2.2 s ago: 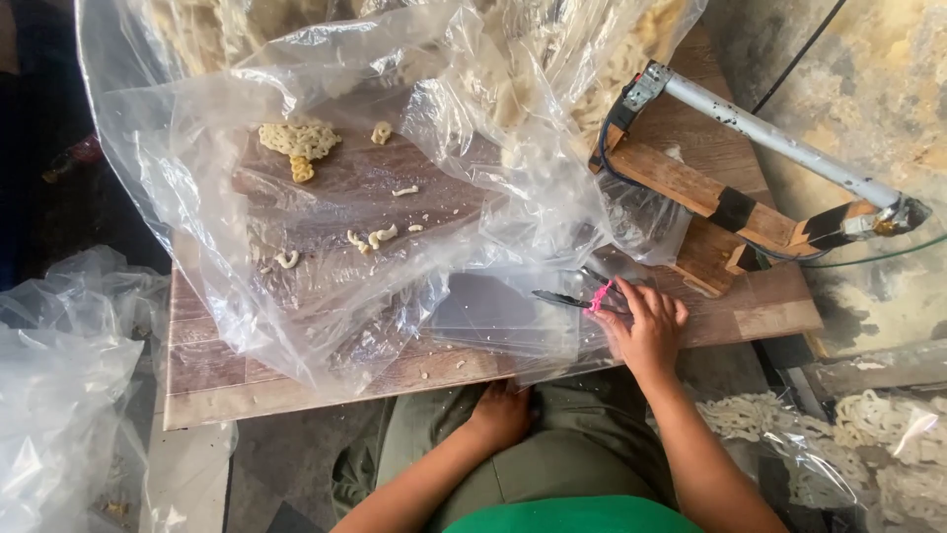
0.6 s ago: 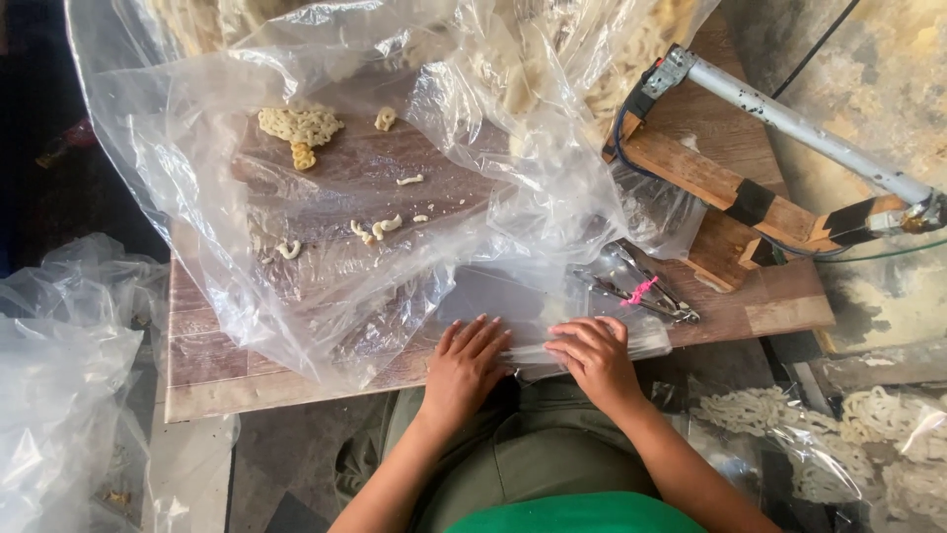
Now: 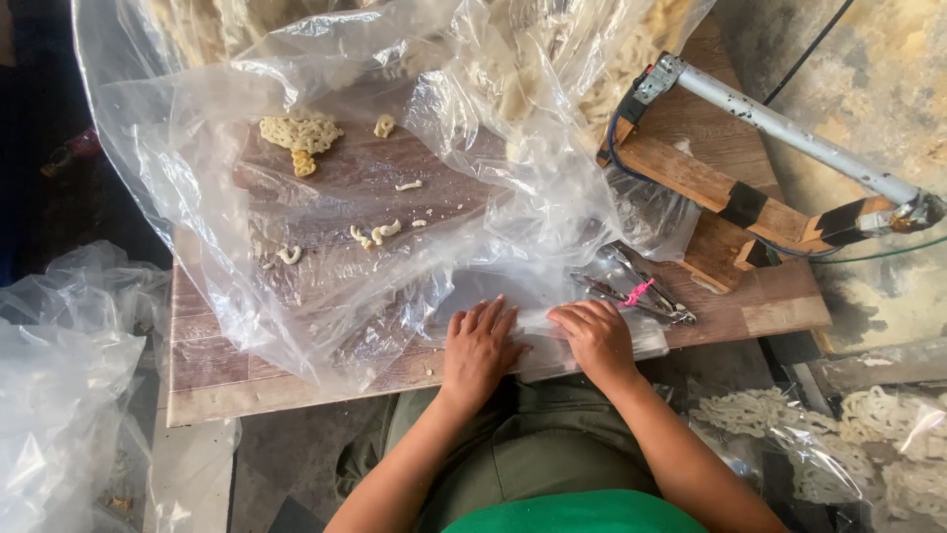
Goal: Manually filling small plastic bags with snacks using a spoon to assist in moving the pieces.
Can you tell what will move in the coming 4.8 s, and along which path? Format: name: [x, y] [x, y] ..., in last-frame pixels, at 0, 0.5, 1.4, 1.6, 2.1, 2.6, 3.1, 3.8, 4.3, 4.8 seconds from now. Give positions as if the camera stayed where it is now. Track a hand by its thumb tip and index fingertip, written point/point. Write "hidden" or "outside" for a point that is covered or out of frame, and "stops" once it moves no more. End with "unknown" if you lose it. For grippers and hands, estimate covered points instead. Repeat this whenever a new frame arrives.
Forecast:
metal tongs with pink band: [636, 292] [646, 308] [660, 312] [659, 320] stops
small clear plastic bag: [536, 318] [523, 315] [505, 304] [495, 299] [510, 316] [522, 328] [513, 327] [516, 318] [515, 339] [496, 336]
left hand: [521, 346]/[517, 311] [506, 335]/[516, 325] [458, 336]/[471, 327] [449, 337]/[462, 332] [458, 345]/[470, 346] [503, 403]/[508, 396] [498, 378]/[481, 325] [498, 373]/[477, 326] [474, 349]/[475, 344] [502, 373]/[481, 390]
right hand: [558, 323]/[547, 316] [637, 312]/[651, 276] [660, 326]/[673, 279] [656, 336]/[669, 277] [576, 336]/[583, 259] [535, 303]/[521, 283] [497, 284]/[503, 277] [545, 231]/[536, 227] [539, 313]/[534, 309] [495, 420]/[520, 395]

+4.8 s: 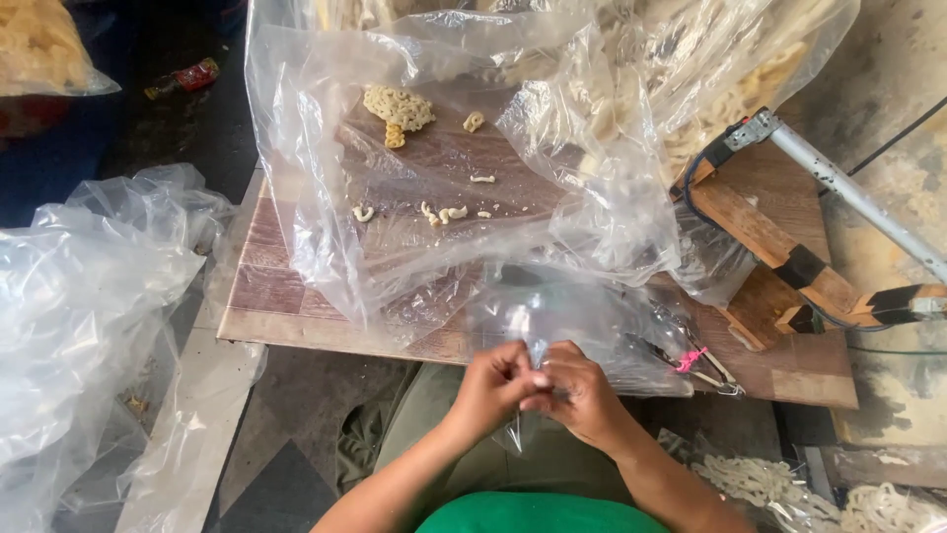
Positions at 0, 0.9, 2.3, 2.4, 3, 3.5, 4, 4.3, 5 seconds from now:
metal tongs with pink band: [688, 358] [723, 372] [596, 66] [620, 80] [541, 146] [546, 208] [610, 220] [600, 239] [566, 313]
small clear plastic bag: [540, 333] [561, 327] [539, 309] [542, 308] [549, 316] [487, 276] [499, 283] [499, 286] [480, 278]
white lacy cracker: hidden hidden hidden hidden hidden [524, 175] [532, 192] [538, 250] [516, 289]
large clear plastic sack of crackers: [503, 121] [503, 121] [499, 89] [511, 100] [514, 79] [533, 83] stops
left hand: [536, 370]/[513, 381] [518, 339]/[525, 316] [517, 300]/[525, 289] [517, 299]/[526, 288] [526, 299]/[531, 287] [535, 297]/[536, 288] [461, 251]/[463, 237] [466, 249]/[465, 241] [469, 249]/[469, 239]
right hand: [524, 409]/[550, 395] [708, 390]/[729, 347] [605, 87]/[629, 91] [640, 150]/[656, 146] [558, 158]/[568, 144] [570, 218]/[570, 213] [613, 247]/[613, 218] [602, 259]/[601, 234] [572, 337]/[576, 313]

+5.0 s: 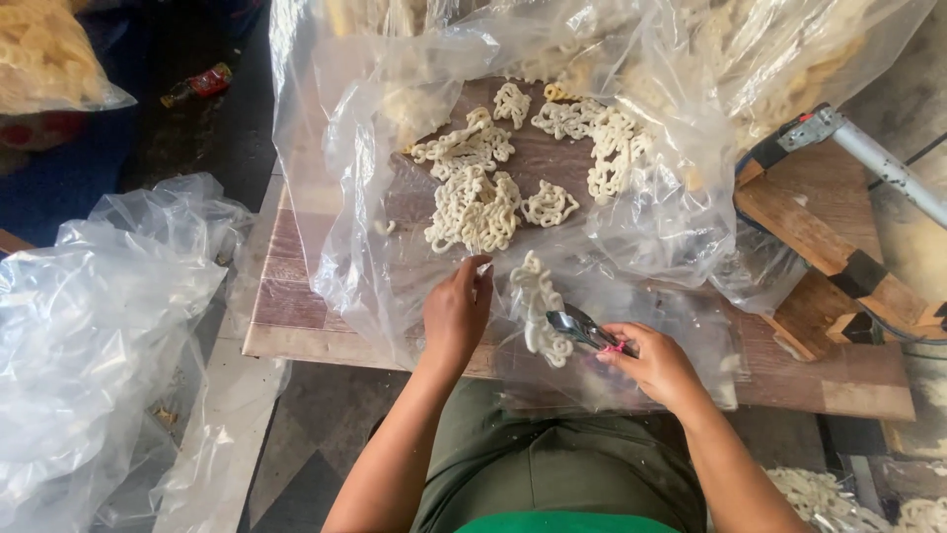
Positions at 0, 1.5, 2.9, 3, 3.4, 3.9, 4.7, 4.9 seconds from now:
metal tongs with pink band: [592, 335] [610, 319] [639, 215] [634, 211] [595, 169] [686, 174] [688, 342] [745, 355]
small clear plastic bag: [500, 303] [480, 297] [484, 290] [485, 283] [468, 265] [492, 240] [576, 274] [645, 336]
white lacy cracker: [537, 308] [503, 304] hidden hidden [480, 249] [472, 252] hidden hidden
white lacy cracker: [476, 210] [476, 210] [541, 212] [543, 211] [541, 177] [522, 199] [594, 258] [616, 284]
left hand: [488, 273]/[487, 261] [498, 286]/[508, 272] [475, 241]/[480, 225] [478, 225]/[487, 214] [485, 197]/[490, 210] [471, 173]/[493, 167] [559, 225]/[582, 209] [645, 283]/[667, 258]
right hand: [598, 360]/[602, 333] [614, 345]/[614, 297] [683, 230]/[670, 208] [685, 222]/[671, 202] [635, 172]/[621, 153] [681, 204]/[685, 140] [663, 365]/[683, 304] [622, 389]/[666, 314]

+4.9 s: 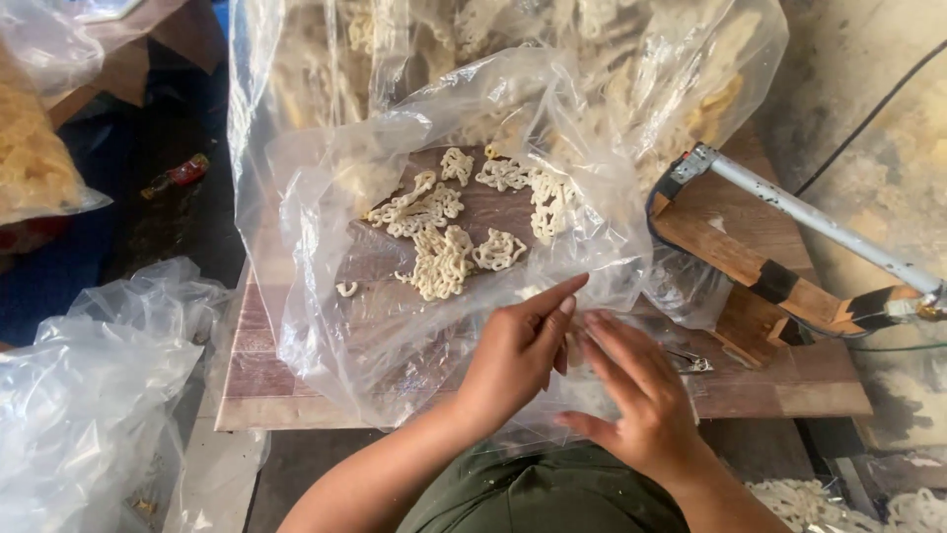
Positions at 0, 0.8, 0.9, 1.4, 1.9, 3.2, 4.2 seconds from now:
small clear plastic bag: [574, 355] [610, 380] [617, 379] [654, 376] [674, 380] [710, 306] [736, 321]
white lacy cracker: [539, 311] [615, 370] [619, 373] [661, 378] [681, 380] [715, 301] [752, 315]
left hand: [564, 308]/[585, 282] [632, 378]/[602, 287] [637, 370]/[622, 297] [630, 322]/[647, 308] [665, 342]/[639, 323] [692, 264]/[688, 264] [725, 279]/[720, 275]
right hand: [565, 407]/[592, 332] [661, 365]/[665, 323] [651, 357]/[650, 338] [713, 344]/[696, 325] [755, 346]/[726, 340] [788, 308]/[781, 306] [831, 307]/[848, 304]

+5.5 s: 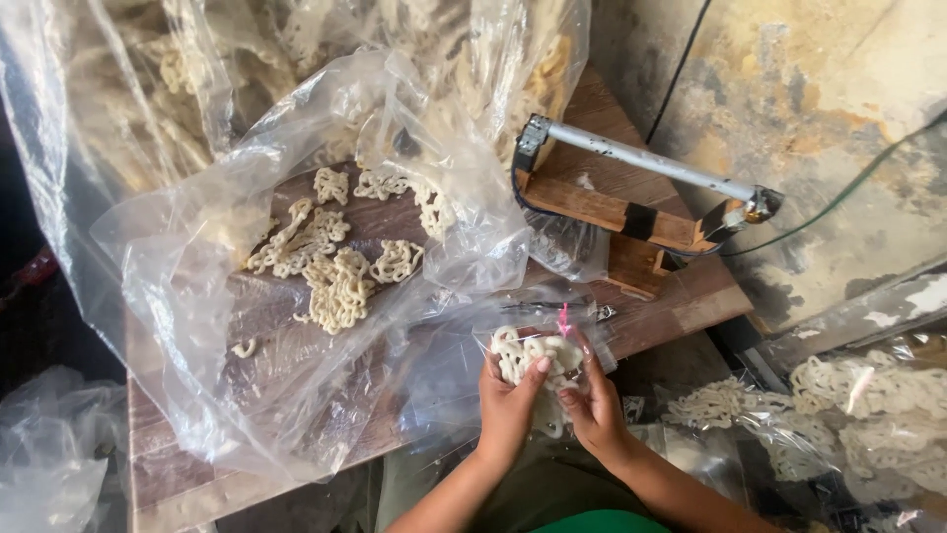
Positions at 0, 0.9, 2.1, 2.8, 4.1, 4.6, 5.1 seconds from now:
metal tongs with pink band: [564, 318] [564, 318] [564, 318] [564, 318] [564, 318] [564, 318] [465, 340]
small clear plastic bag: [536, 367] [881, 402] hidden hidden hidden hidden hidden
small clear plastic bag: hidden [492, 365] [478, 375] [476, 385] [437, 411] [405, 398] [407, 395]
left hand: [543, 368]/[529, 343] [487, 421]/[476, 386] [472, 401]/[463, 370] [431, 372]/[432, 363] [503, 427]/[480, 396] [360, 428]/[354, 407] [362, 399]/[358, 387]
right hand: [561, 390]/[582, 337] outside [485, 374]/[485, 376] [495, 335]/[497, 337] [497, 398]/[494, 363] [600, 340]/[592, 291] [495, 354]/[479, 343]

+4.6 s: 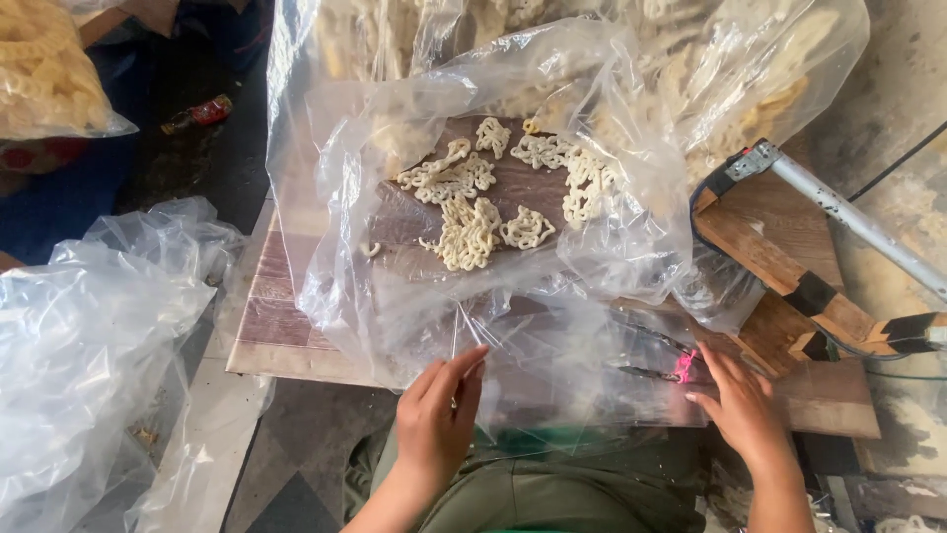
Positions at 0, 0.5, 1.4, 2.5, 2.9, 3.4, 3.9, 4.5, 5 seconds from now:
metal tongs with pink band: [682, 366] [579, 335] [589, 363] [585, 374] [623, 401] [616, 425] [577, 440] [640, 377] [619, 409]
small clear plastic bag: [525, 363] [506, 361] [500, 349] [527, 349] [542, 347] [516, 349] [517, 347] [465, 334] [502, 396]
white lacy cracker: [466, 232] [466, 232] [527, 283] [542, 366] [530, 405] [530, 405] [514, 411] [580, 326] [522, 393]
left hand: [479, 371]/[485, 349] [469, 346]/[470, 334] [460, 322]/[469, 310] [518, 324]/[523, 309] [529, 322]/[529, 314] [494, 330]/[500, 315] [499, 344]/[504, 332] [506, 312]/[515, 307] [527, 364]/[530, 372]
right hand: [693, 394]/[706, 344] [599, 361]/[583, 344] [610, 377]/[592, 384] [618, 398]/[576, 404] [640, 441]/[631, 410] [646, 456]/[640, 436] [613, 465]/[601, 449] [667, 410]/[656, 376] [669, 410]/[645, 381]

